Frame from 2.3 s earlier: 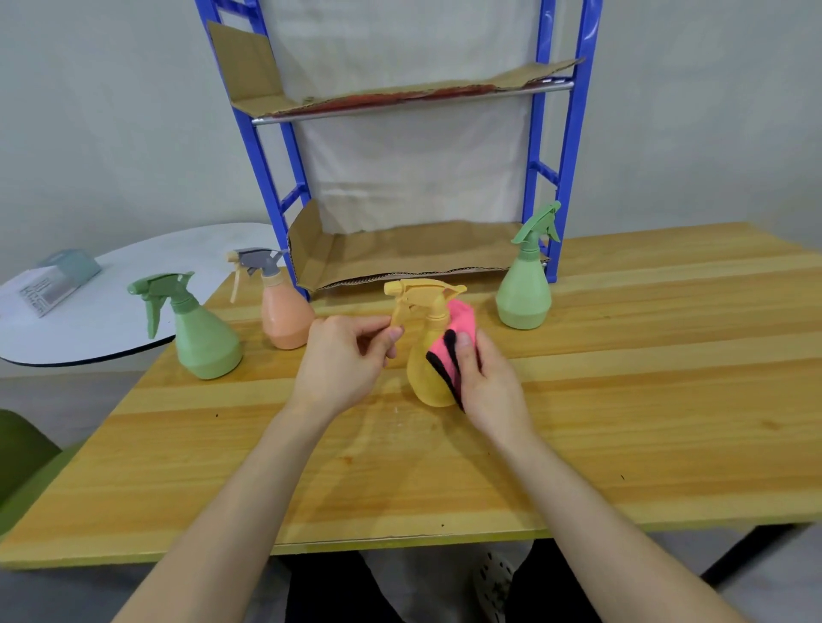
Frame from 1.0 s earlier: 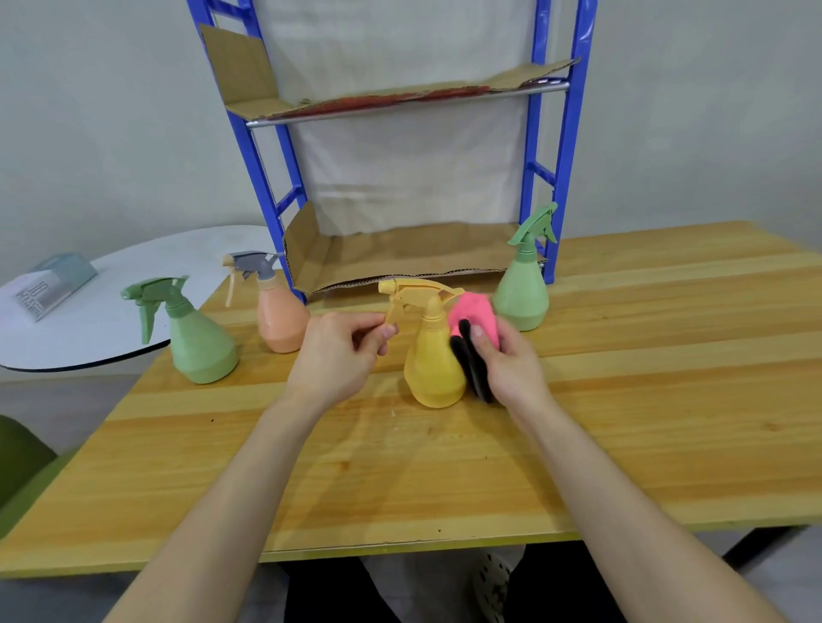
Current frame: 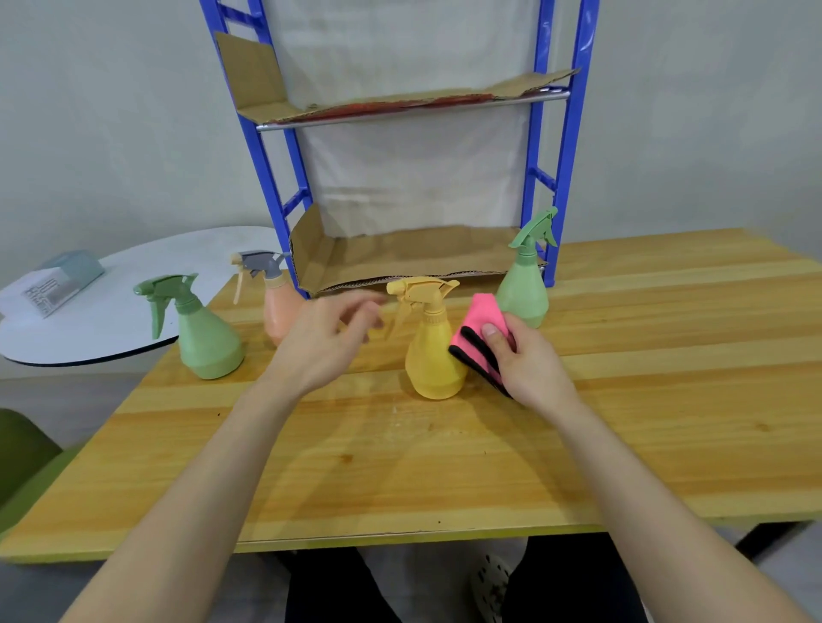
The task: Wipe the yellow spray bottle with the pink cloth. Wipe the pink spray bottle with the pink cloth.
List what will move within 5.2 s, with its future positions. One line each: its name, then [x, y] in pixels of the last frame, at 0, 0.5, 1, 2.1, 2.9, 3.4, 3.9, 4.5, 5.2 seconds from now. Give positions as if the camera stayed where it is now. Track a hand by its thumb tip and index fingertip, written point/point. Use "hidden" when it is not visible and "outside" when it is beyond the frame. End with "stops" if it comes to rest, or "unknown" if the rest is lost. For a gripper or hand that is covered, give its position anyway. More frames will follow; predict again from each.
yellow spray bottle: [434, 347] [438, 353] [441, 361] [460, 287] [456, 281] stops
pink cloth with black trim: [479, 339] [504, 363] [462, 293] [492, 389] [411, 388] [402, 387] [398, 348] [389, 337] [406, 339]
pink spray bottle with grey head: [279, 302] [279, 302] [279, 302] [279, 302] [279, 302] [280, 316] [289, 294] [355, 329] [373, 342]
left hand: [374, 307]/[390, 310] [431, 287]/[439, 283] [434, 291]/[432, 291] [452, 237]/[432, 235] [373, 381]/[371, 383] [281, 289]/[271, 278] [279, 260]/[273, 268] [354, 332]/[361, 323] [340, 333]/[352, 326]
right hand: [486, 323]/[482, 335] [507, 347]/[505, 351] [462, 298]/[468, 281] [507, 388]/[492, 360] [389, 357]/[402, 335] [398, 354]/[395, 341] [411, 320]/[404, 319] [373, 331]/[388, 315] [407, 313]/[409, 326]

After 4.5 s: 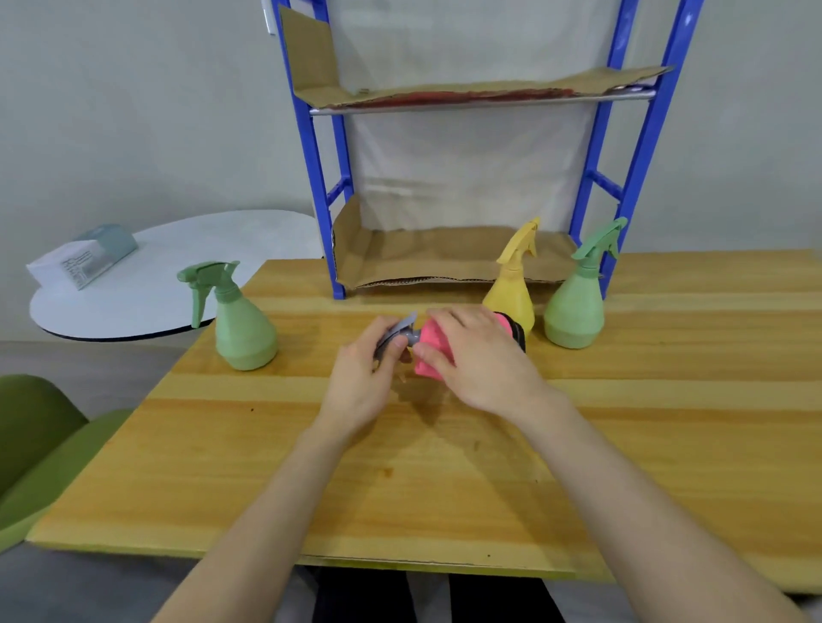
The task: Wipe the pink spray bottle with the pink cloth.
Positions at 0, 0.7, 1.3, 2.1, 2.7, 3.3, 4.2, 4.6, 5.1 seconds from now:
pink cloth with black trim: [437, 346] [455, 350] [471, 349] [432, 360] [461, 343] [422, 360] [470, 354] [496, 364] [445, 357]
pink spray bottle with grey head: [411, 339] [433, 356] [445, 366] [409, 353] [446, 372] [404, 349] [434, 374] [439, 375] [421, 359]
left hand: [400, 337]/[407, 328] [386, 337]/[399, 331] [388, 339]/[399, 331] [391, 331]/[402, 334] [377, 368]/[405, 312] [396, 347]/[387, 342] [380, 340]/[367, 327] [377, 337]/[358, 311] [387, 385]/[413, 330]
right hand: [422, 339]/[435, 321] [459, 322]/[457, 335] [477, 324]/[470, 339] [438, 356]/[430, 324] [463, 339]/[448, 323] [426, 343]/[414, 339] [477, 338]/[464, 335] [512, 346]/[502, 358] [451, 353]/[442, 329]

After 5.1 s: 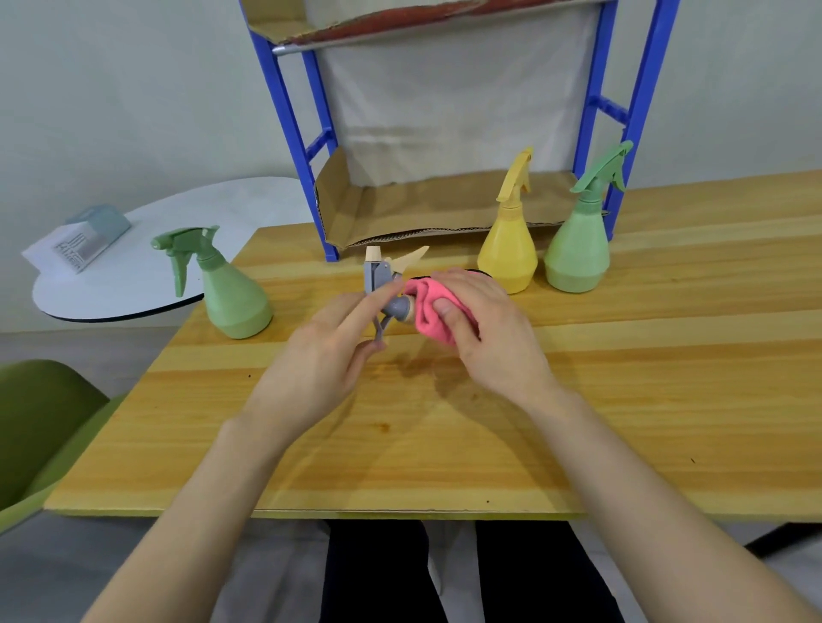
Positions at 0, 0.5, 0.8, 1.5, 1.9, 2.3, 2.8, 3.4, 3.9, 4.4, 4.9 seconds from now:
pink cloth with black trim: [435, 307] [475, 284] [442, 314] [466, 305] [489, 322] [480, 323] [467, 275] [475, 306] [527, 340] [523, 368] [510, 351]
pink spray bottle with grey head: [402, 307] [440, 323] [416, 328] [432, 325] [423, 319] [418, 326] [413, 292] [415, 298] [430, 328] [430, 302] [426, 310]
left hand: [377, 340]/[397, 281] [405, 311]/[394, 292] [397, 323]/[384, 317] [390, 309]/[383, 331] [375, 304]/[374, 325] [414, 345]/[395, 293] [436, 334]/[404, 249] [430, 338]/[401, 251] [424, 308]/[458, 297] [431, 332]/[465, 321] [375, 251]/[364, 231]
right hand: [440, 302]/[431, 279] [486, 272]/[465, 271] [454, 299]/[437, 295] [473, 298]/[464, 275] [479, 321]/[488, 281] [483, 318]/[480, 285] [481, 299]/[464, 250] [488, 304]/[462, 262] [515, 386]/[551, 287] [534, 404]/[543, 307] [537, 306]/[526, 306]

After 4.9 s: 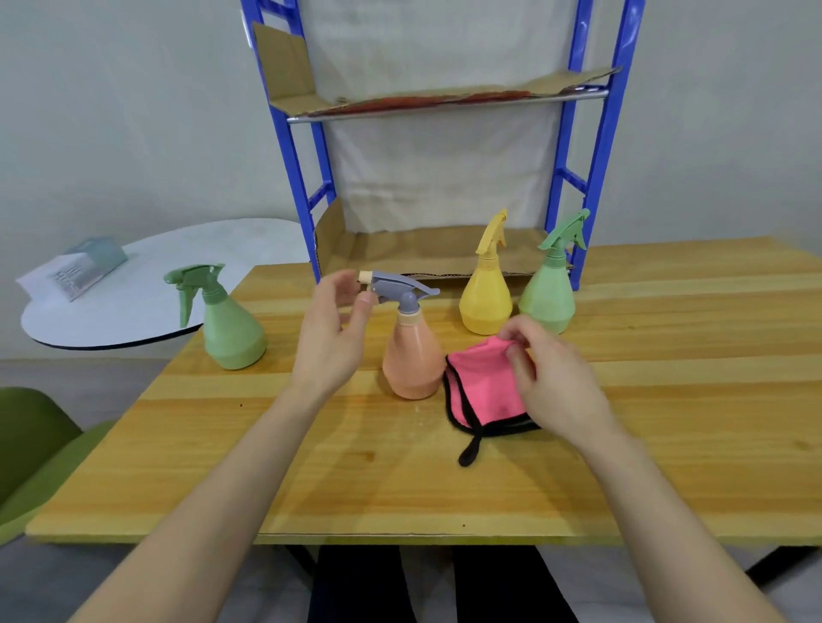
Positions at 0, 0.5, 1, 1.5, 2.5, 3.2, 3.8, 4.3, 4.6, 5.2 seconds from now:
pink cloth with black trim: [487, 385] [407, 311] [426, 315] [419, 310] [464, 302] [440, 329] [441, 293] [487, 340] [483, 332] [455, 286]
pink spray bottle with grey head: [412, 347] [414, 369] [409, 356] [408, 357] [418, 347] [412, 348] [422, 346] [424, 344] [424, 343] [424, 351]
left hand: [369, 292]/[360, 275] [359, 315]/[382, 302] [371, 310]/[386, 310] [369, 312]/[382, 323] [372, 309]/[389, 313] [372, 309]/[388, 318] [380, 309]/[394, 317] [368, 299]/[386, 310] [383, 291]/[439, 273] [415, 299]/[406, 291]
right hand: [510, 346]/[500, 345] [408, 254]/[398, 255] [417, 282]/[408, 279] [419, 283]/[414, 289] [468, 289]/[454, 289] [428, 311]/[419, 303] [429, 281]/[423, 272] [481, 318]/[488, 323] [483, 305]/[481, 319] [445, 281]/[444, 275]

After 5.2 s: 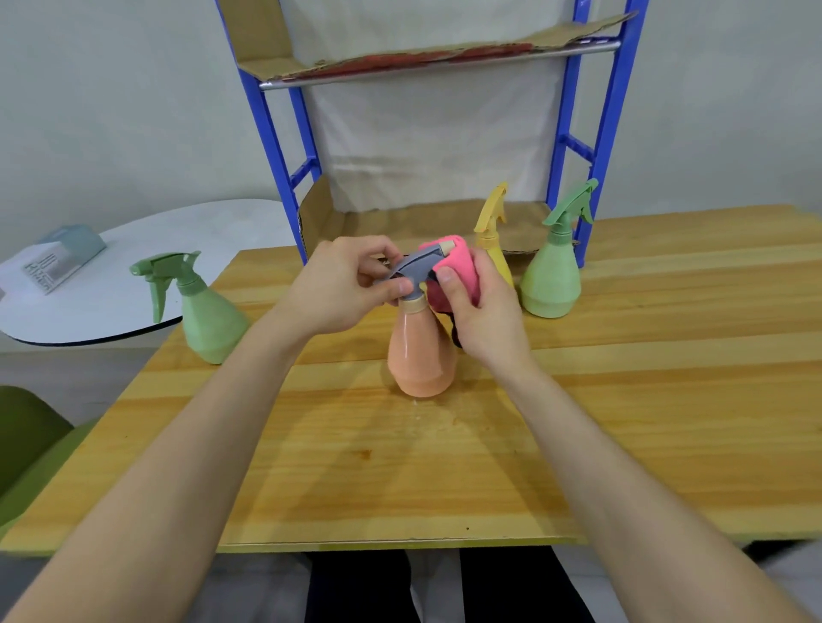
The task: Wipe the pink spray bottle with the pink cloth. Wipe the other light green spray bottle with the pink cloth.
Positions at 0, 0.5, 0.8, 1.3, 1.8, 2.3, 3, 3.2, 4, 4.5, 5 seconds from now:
pink cloth with black trim: [452, 270] [496, 309] [481, 353] [483, 350] [481, 352] [417, 370] [416, 393] [426, 378] [445, 324] [419, 344] [443, 319]
pink spray bottle with grey head: [420, 340] [409, 333] [408, 289] [427, 283] [431, 292] [420, 278] stops
light green spray bottle: [207, 317] [207, 317] [207, 317] [207, 317] [207, 317] [207, 317] [216, 316] [271, 317] [415, 338] [394, 343] [423, 345]
left hand: [409, 285]/[399, 276] [402, 279]/[393, 273] [402, 230]/[384, 234] [416, 216]/[399, 227] [437, 257]/[404, 251] [342, 290]/[337, 281] [193, 254]/[187, 264] [236, 265]/[235, 271] [376, 341]/[379, 326] [366, 338]/[369, 327] [367, 336]/[369, 323]
right hand: [440, 264]/[440, 257] [488, 311]/[493, 293] [454, 368]/[450, 341] [465, 361]/[453, 336] [472, 351]/[461, 348] [418, 371]/[411, 358] [378, 397]/[386, 355] [393, 365]/[408, 336] [440, 339]/[433, 303] [410, 343]/[394, 314] [452, 306]/[432, 314]

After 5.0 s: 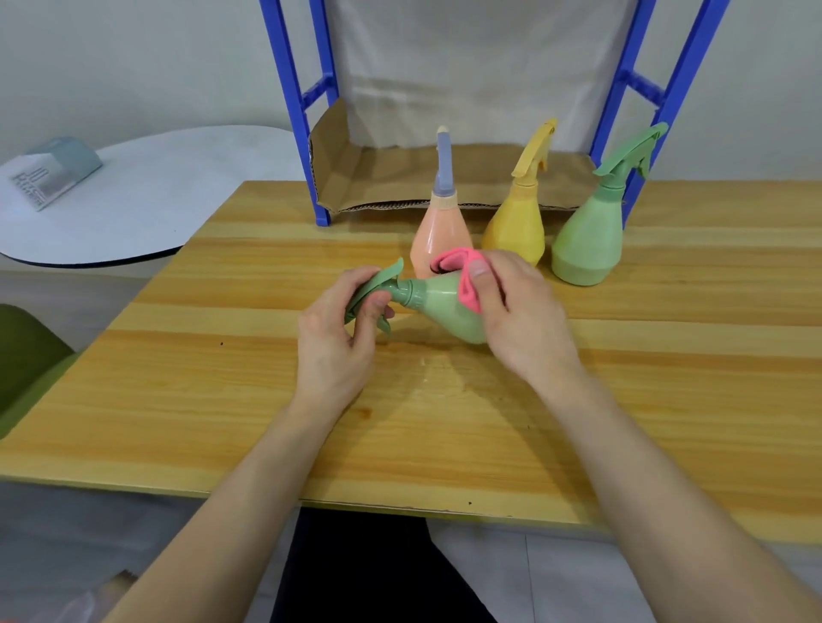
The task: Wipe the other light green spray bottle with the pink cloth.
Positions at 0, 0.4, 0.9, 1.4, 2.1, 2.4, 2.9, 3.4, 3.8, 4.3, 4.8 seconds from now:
pink cloth with black trim: [465, 274] [484, 273] [484, 267] [424, 302] [466, 282] [459, 305] [455, 296] [435, 312] [475, 307] [420, 297] [477, 273]
light green spray bottle: [439, 301] [442, 298] [442, 301] [391, 294] [445, 307] [428, 303] [427, 311] [405, 303] [435, 316] [388, 291] [433, 300]
left hand: [377, 285]/[381, 271] [371, 283]/[376, 268] [366, 281]/[373, 269] [367, 282]/[373, 276] [396, 282]/[395, 271] [395, 265]/[388, 277] [373, 289]/[377, 258] [365, 299]/[377, 279] [342, 280]/[367, 288] [361, 314]/[365, 267] [349, 307]/[364, 260]
right hand: [477, 259]/[453, 267] [497, 257]/[467, 252] [499, 247]/[472, 261] [424, 304]/[419, 261] [474, 275]/[461, 256] [470, 310]/[468, 276] [469, 282]/[455, 273] [446, 293]/[432, 279] [483, 293]/[473, 268] [415, 301]/[415, 261] [484, 257]/[468, 269]

